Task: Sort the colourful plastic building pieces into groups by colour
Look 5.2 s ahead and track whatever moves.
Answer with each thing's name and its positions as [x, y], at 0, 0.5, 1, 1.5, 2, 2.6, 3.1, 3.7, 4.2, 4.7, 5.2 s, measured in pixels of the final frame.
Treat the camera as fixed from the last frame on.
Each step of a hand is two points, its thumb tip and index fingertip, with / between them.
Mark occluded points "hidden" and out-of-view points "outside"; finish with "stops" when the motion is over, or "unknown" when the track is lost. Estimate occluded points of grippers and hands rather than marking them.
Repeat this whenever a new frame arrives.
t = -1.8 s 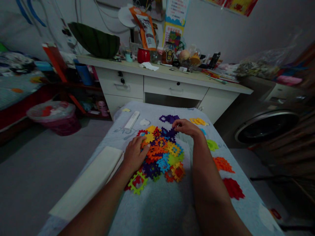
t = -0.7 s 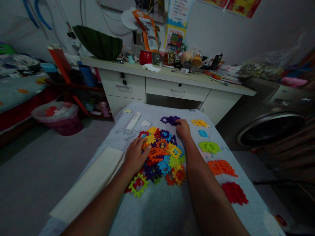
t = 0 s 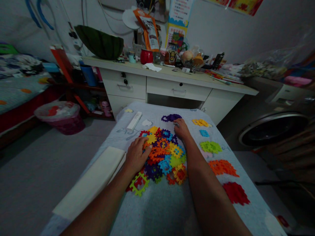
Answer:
purple building piece: [166, 133] [167, 132] [176, 126] [178, 120] [176, 120] hidden hidden hidden hidden hidden hidden
red building piece: [158, 133] [158, 133] [158, 133] [158, 133] [158, 133] [159, 133] [164, 132] [189, 142] [229, 182] [235, 196] hidden
right hand: [175, 127]/[173, 123] [170, 135]/[168, 133] [177, 126]/[179, 123] [178, 123]/[180, 120] [178, 127]/[175, 122] [162, 132]/[157, 128] [170, 129]/[168, 129] [194, 136]/[191, 135] [236, 176]/[234, 175] [237, 186]/[231, 182] [179, 186]/[182, 169]

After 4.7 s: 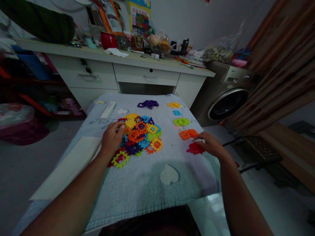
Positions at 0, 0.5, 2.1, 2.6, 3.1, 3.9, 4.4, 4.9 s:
yellow building piece: [157, 144] [157, 145] [173, 106] [172, 105] hidden hidden hidden hidden
yellow building piece: [152, 128] [152, 128] [152, 128] [152, 128] [152, 128] [152, 127] [167, 112] [174, 103]
right hand: [197, 142]/[194, 141] [155, 152]/[156, 141] [174, 108]/[175, 106] [168, 104]/[170, 103] unknown

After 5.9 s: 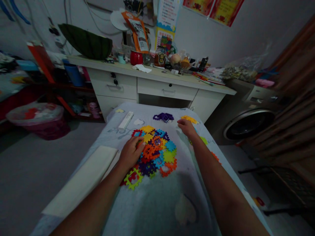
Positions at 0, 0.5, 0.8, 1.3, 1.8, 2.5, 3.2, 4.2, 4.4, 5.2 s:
light blue building piece: [160, 133] [160, 133] [161, 133] [170, 129] [193, 125] [194, 130] stops
purple building piece: hidden hidden hidden [172, 137] [172, 137] [172, 137] [171, 136] [168, 119] [169, 121] hidden
right hand: [179, 126]/[177, 123] [164, 135]/[162, 129] [166, 133]/[162, 129] [174, 127]/[172, 124] [197, 126]/[195, 124] [200, 133]/[197, 131] [171, 140]/[171, 136] [171, 122]/[172, 120] [173, 123]/[171, 121] [161, 137]/[158, 134]

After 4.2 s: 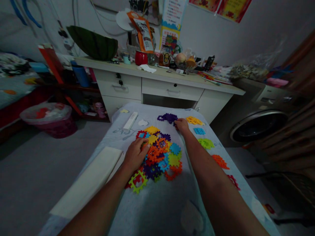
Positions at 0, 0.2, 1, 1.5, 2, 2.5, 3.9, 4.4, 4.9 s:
purple building piece: [166, 137] [166, 137] [164, 136] [171, 135] [179, 125] [175, 123] hidden hidden hidden
purple building piece: hidden hidden hidden [159, 136] [159, 136] [159, 136] [159, 134] [174, 128] [178, 122]
right hand: [176, 123]/[176, 121] [178, 124]/[176, 122] [166, 138]/[162, 135] [172, 131]/[172, 129] [183, 126]/[185, 125] [179, 125]/[180, 123] [163, 136]/[160, 132] [178, 126]/[180, 124] [181, 124]/[183, 124]

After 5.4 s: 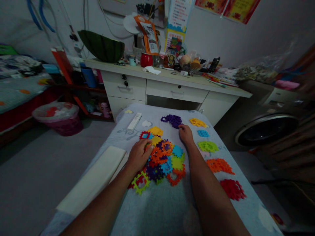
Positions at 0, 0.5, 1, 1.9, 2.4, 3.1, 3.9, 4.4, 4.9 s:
yellow building piece: [158, 132] [158, 132] [158, 131] [189, 120] [196, 121] hidden hidden hidden hidden
yellow building piece: hidden hidden hidden [158, 132] [158, 132] [158, 132] [163, 132] [176, 137] [177, 137]
right hand: [181, 130]/[178, 127] [172, 130]/[168, 127] [161, 131]/[158, 132] [192, 121]/[192, 120] [201, 122]/[199, 119] [181, 124]/[179, 122] [167, 132]/[166, 130] [180, 141]/[178, 136] [181, 142]/[176, 134]

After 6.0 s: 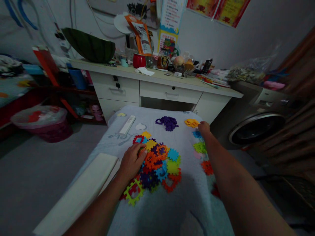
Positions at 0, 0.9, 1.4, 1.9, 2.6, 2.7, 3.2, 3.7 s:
yellow building piece: [146, 135] [146, 135] [158, 130] [167, 141] [189, 123] [191, 122] [192, 122] [189, 122]
right hand: [198, 125]/[198, 122] [150, 136]/[149, 136] [164, 130]/[162, 129] [173, 144]/[168, 137] [190, 128]/[192, 122] [192, 126]/[195, 122] [194, 127]/[197, 123] [191, 126]/[191, 123]

